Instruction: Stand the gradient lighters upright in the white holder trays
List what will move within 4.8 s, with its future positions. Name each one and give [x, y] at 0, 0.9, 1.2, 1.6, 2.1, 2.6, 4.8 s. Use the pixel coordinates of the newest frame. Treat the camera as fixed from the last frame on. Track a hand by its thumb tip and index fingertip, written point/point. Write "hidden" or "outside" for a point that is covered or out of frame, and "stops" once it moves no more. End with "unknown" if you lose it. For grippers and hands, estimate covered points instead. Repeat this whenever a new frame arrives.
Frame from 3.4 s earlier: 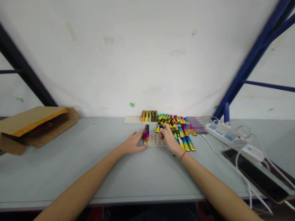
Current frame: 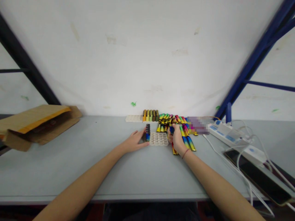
blue-to-gold gradient lighter: [172, 131] [169, 130] [161, 126] [155, 130] [151, 129] stops
red-to-gold gradient lighter: [175, 150] [175, 150] [175, 150] [175, 150] [175, 150] [175, 150] [173, 130]
right hand: [173, 125]/[171, 133] [170, 124]/[167, 131] [161, 126]/[160, 125] [157, 131]/[154, 126] [155, 131]/[152, 126] [172, 138]/[171, 137] [172, 122]/[172, 131]

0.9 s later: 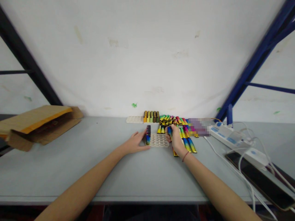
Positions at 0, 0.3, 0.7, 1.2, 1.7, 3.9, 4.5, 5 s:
blue-to-gold gradient lighter: [170, 131] [162, 127] [156, 131] [152, 130] stops
red-to-gold gradient lighter: [175, 153] [175, 153] [175, 153] [175, 153] [175, 153] [174, 131] [174, 131] [170, 128]
right hand: [171, 125]/[168, 132] [162, 127]/[160, 126] [157, 132]/[155, 127] [155, 132]/[152, 127] [173, 139]/[172, 138] [173, 123]/[173, 133] [173, 123]/[173, 132] [168, 126]/[167, 128]

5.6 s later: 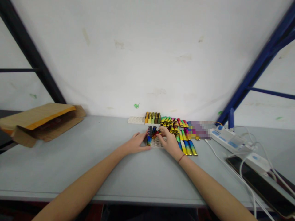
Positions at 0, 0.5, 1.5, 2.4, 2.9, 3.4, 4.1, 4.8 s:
blue-to-gold gradient lighter: [180, 147] [180, 147] [172, 132] [173, 133] [173, 134] [176, 132] [164, 131] [156, 135]
right hand: [158, 135]/[157, 130] [177, 137]/[178, 140] [171, 129]/[170, 130] [173, 128]/[173, 136] [173, 127]/[173, 136] [176, 126]/[175, 135] [163, 132]/[162, 132] [158, 136]/[157, 133]

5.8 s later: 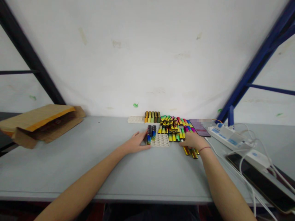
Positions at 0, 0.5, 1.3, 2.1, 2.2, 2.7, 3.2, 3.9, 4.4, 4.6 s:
yellow-gold gradient lighter: [186, 150] [176, 127] [171, 131] [176, 131] [175, 131] [175, 131] [169, 133] [155, 137] stops
right hand: [181, 144]/[185, 144] [174, 127]/[175, 128] [170, 124]/[168, 132] [175, 127]/[175, 135] [175, 127]/[175, 134] [175, 126]/[174, 134] [169, 126]/[167, 131] [156, 139]/[154, 133] [189, 142]/[195, 142] [189, 146]/[195, 147]

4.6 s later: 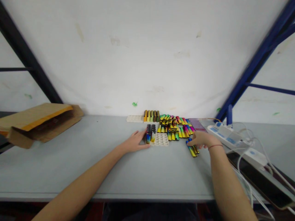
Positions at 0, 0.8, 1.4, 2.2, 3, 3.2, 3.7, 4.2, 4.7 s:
blue-to-gold gradient lighter: [191, 149] [187, 137] [183, 128] [172, 129] [174, 131] [169, 131] [169, 126] [156, 135] [153, 137]
blue-to-gold gradient lighter: [195, 148] [190, 138] [186, 131] hidden hidden hidden hidden hidden hidden
right hand: [189, 145]/[195, 146] [183, 134]/[187, 137] [182, 123]/[183, 127] [173, 123]/[170, 133] [174, 123]/[172, 132] [170, 124]/[168, 134] [168, 125]/[167, 128] [155, 138]/[154, 134] [156, 137]/[153, 131]

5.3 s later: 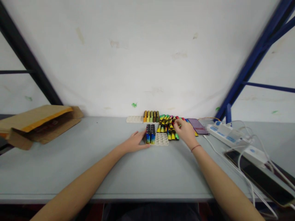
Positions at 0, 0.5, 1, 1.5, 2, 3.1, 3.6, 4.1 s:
blue-to-gold gradient lighter: hidden [182, 129] [176, 123] [169, 124] [171, 130] [176, 129] [162, 125] [158, 128]
right hand: [176, 124]/[174, 124] [182, 132]/[184, 132] [176, 124]/[176, 125] [168, 122]/[167, 127] [171, 125]/[171, 133] [177, 121]/[174, 130] [161, 128]/[160, 124] [160, 130]/[157, 124]

